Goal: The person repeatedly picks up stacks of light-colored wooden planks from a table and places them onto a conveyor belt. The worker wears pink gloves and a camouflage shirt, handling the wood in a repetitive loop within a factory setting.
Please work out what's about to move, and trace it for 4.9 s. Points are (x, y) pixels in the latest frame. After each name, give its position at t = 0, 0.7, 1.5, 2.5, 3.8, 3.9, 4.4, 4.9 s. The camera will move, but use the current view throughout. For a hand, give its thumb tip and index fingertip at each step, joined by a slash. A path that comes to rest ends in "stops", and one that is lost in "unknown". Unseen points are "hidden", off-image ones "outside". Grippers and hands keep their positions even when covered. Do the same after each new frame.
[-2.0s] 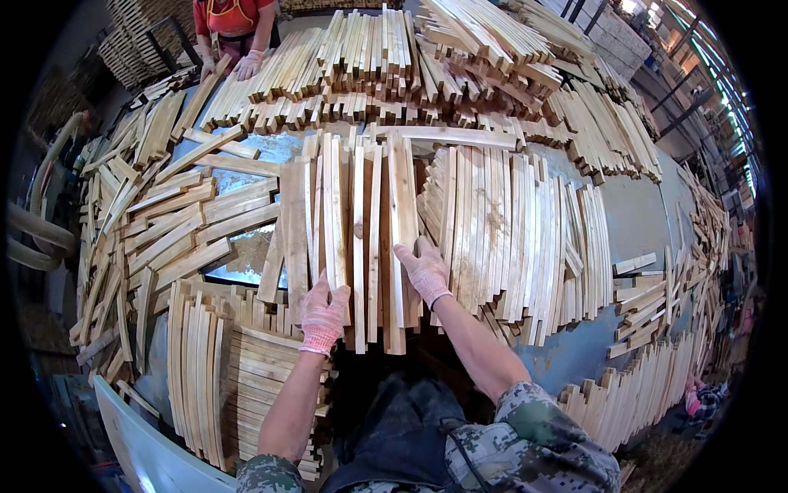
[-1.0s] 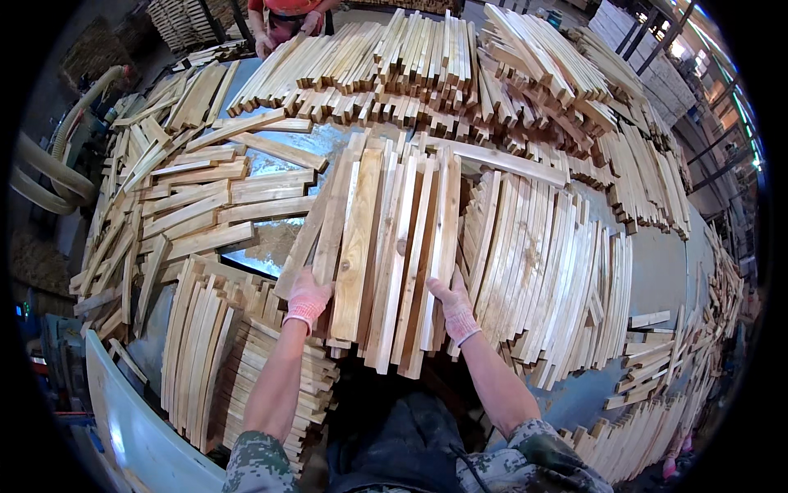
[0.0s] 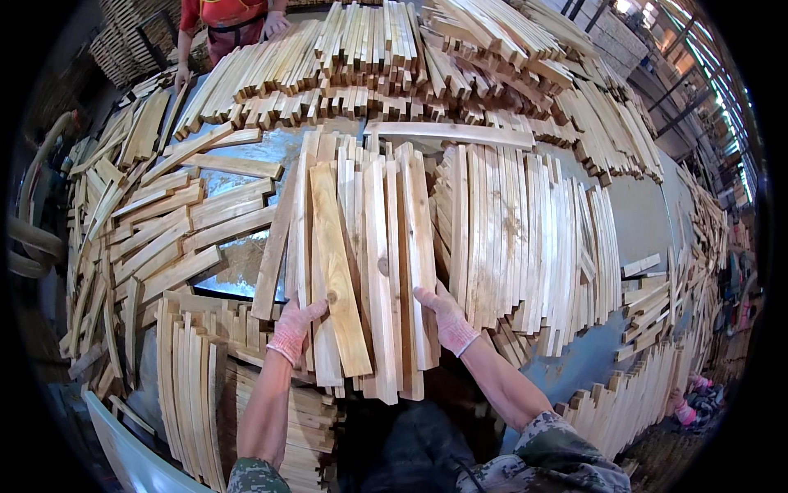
loose bundle of mixed wooden planks: (367, 265) (370, 254) (372, 260) outside outside outside outside outside
left hand: (327, 300)/(316, 284) (338, 268)/(331, 265) (336, 300)/(335, 274) outside outside outside stops
right hand: (415, 287)/(418, 275) (428, 252)/(424, 249) (425, 268)/(427, 256) outside/(230, 460) outside outside outside outside

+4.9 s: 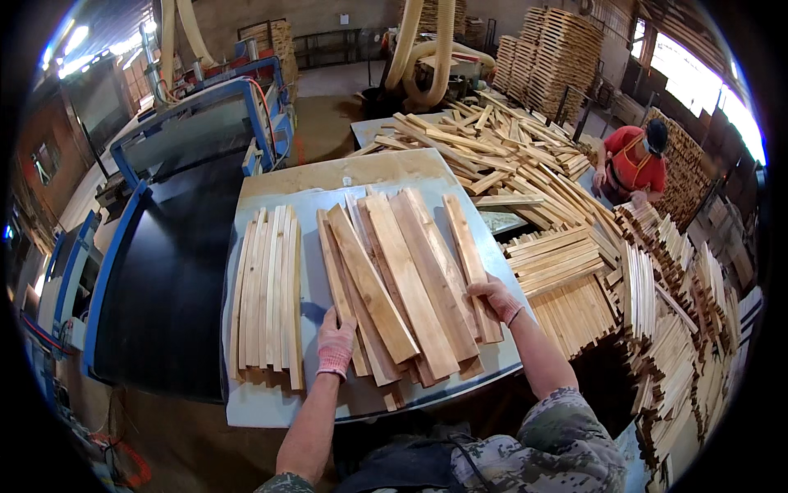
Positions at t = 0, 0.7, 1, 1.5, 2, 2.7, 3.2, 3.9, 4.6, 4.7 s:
loose bundle of mixed wooden planks: (404, 283) (391, 291) (393, 292) (391, 290) (388, 289) (398, 286) (397, 286) (392, 287) (399, 289) (398, 288)
left hand: (351, 317)/(340, 303) (330, 333)/(326, 315) (329, 330)/(318, 315) (337, 315)/(322, 307) (336, 320)/(323, 305) (367, 308)/(343, 305) (366, 309)/(350, 307) (325, 312)/(319, 317) (361, 313)/(338, 312) (361, 314)/(338, 312)
right hand: (471, 290)/(464, 277) (483, 293)/(484, 275) (489, 278)/(493, 252) (475, 276)/(477, 259) (449, 275)/(454, 259) (420, 273)/(426, 279) (426, 273)/(432, 282) (437, 265)/(439, 273) (454, 268)/(464, 263) (454, 267)/(463, 265)

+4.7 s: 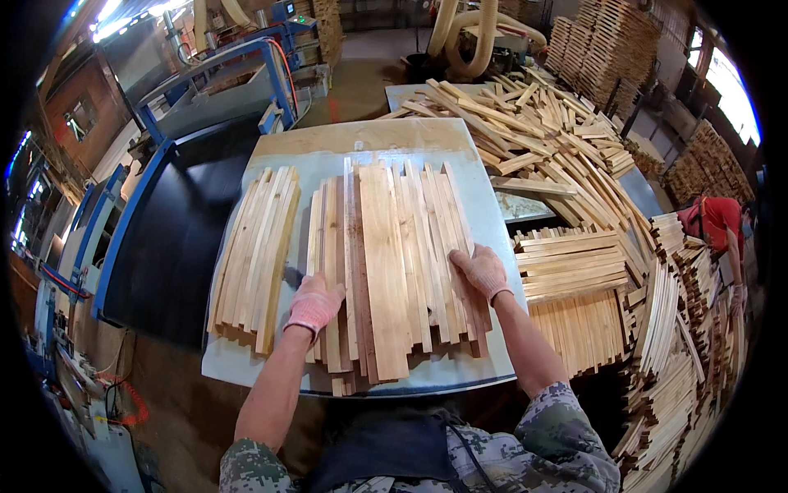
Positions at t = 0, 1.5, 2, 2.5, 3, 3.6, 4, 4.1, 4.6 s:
loose bundle of mixed wooden planks: (394, 265) (397, 262) (406, 261) (421, 248) (358, 263) stops
small bundle of pale wooden strips: hidden hidden (381, 260) (387, 257) (218, 254) (136, 277) (121, 260) (115, 260) (94, 251)
left hand: (342, 286)/(323, 280) (379, 287)/(352, 261) (374, 284)/(350, 260) (388, 262)/(352, 248) (220, 265)/(213, 246) (138, 283)/(133, 278) (139, 381)/(142, 381) (160, 408)/(162, 408) (118, 343)/(123, 340)
right hand: (454, 253)/(469, 251) (449, 236)/(460, 205) (473, 240)/(490, 246) (393, 250)/(421, 260) (229, 266)/(251, 269) (144, 290)/(158, 283) (122, 268)/(136, 261) (115, 266)/(130, 255) (101, 283)/(109, 271)

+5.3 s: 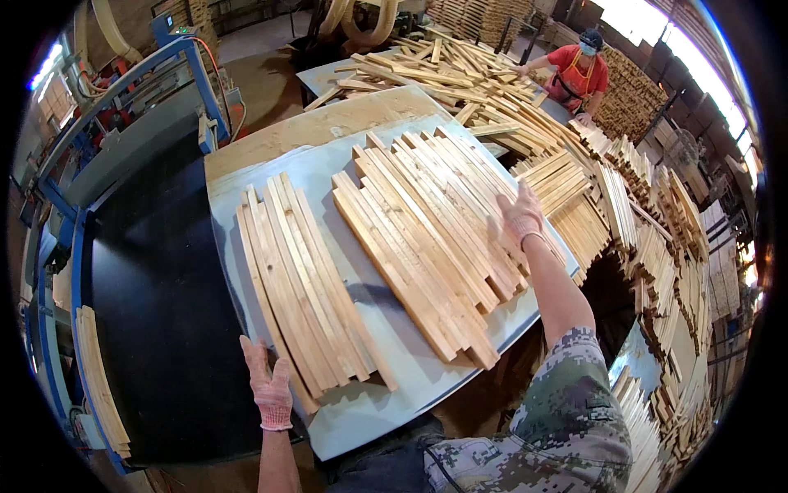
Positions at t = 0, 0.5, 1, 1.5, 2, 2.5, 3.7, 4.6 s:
loose bundle of mixed wooden planks: (437, 234) (443, 240) (429, 235) (418, 247) (385, 251) (428, 241) stops
narrow batch of pale wooden strips: (302, 290) (332, 281) (313, 267) (279, 298) (250, 301) hidden hidden hidden
left hand: (281, 361)/(250, 337) (345, 349)/(308, 316) (341, 333)/(294, 316) (295, 346)/(251, 359) (250, 342)/(222, 353) (325, 259)/(296, 249) (508, 280)/(506, 284) (599, 332)/(596, 334)
right hand: (500, 197)/(524, 181) (508, 184)/(516, 200) (495, 202)/(509, 213) (456, 226)/(466, 226) (420, 241)/(422, 235) (482, 300)/(475, 307) (543, 387)/(536, 395) (619, 407)/(620, 421)

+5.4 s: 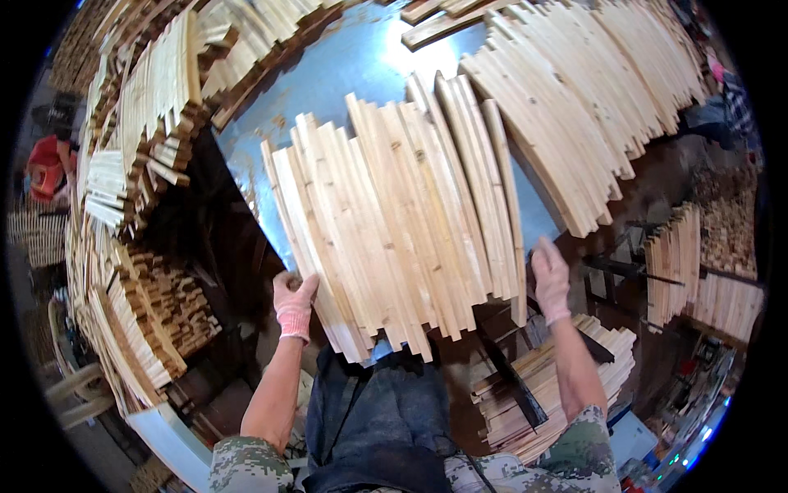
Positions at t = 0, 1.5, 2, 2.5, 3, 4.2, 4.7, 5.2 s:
wide row of pale wooden strips: (394, 228) (300, 310) (169, 468) outside outside outside stops
left hand: (311, 277)/(292, 274) (257, 375)/(263, 354) (224, 491)/(215, 462) outside outside outside outside outside
right hand: (535, 253)/(540, 238) (431, 304)/(431, 267) (206, 435)/(198, 387) (200, 480)/(194, 465) (208, 487)/(205, 479) (184, 469)/(192, 465) (180, 463)/(185, 457) outside

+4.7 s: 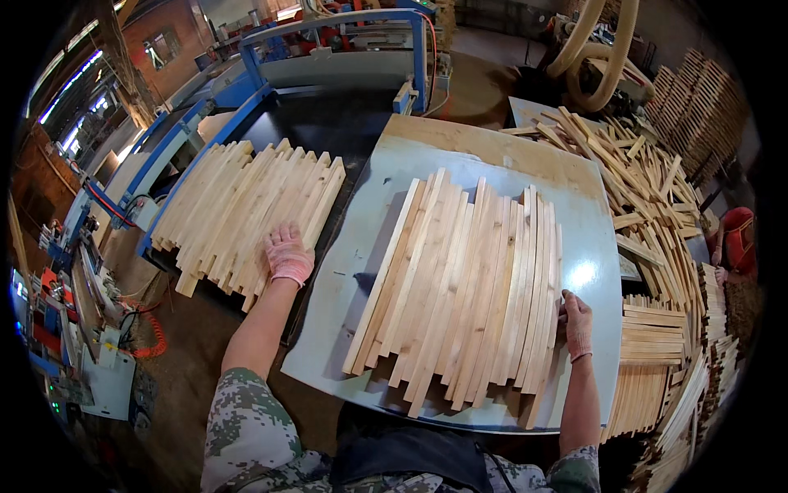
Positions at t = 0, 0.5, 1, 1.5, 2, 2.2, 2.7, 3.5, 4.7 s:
wide row of pale wooden strips: (462, 290) (462, 290) (462, 290) (462, 290) (462, 290) (462, 290) (462, 290) (462, 290) (481, 295)
few pale wooden strips: (310, 222) (310, 238) (295, 243) (294, 239) (294, 239) (294, 239) (294, 239) (294, 239) hidden
left hand: (314, 249)/(297, 222) (305, 288)/(300, 248) (265, 270)/(261, 235) (179, 228)/(167, 217) (160, 213)/(147, 203) (159, 216)/(145, 204) (181, 279)/(203, 281) (264, 315)/(292, 316) (535, 198)/(528, 184)
right hand: (573, 293)/(564, 297) (411, 302)/(434, 262) (428, 296)/(426, 274) (385, 246)/(400, 225) (382, 251)/(400, 240) (355, 248)/(376, 241) (332, 249)/(353, 241) (471, 360)/(501, 341) (509, 387)/(524, 361)

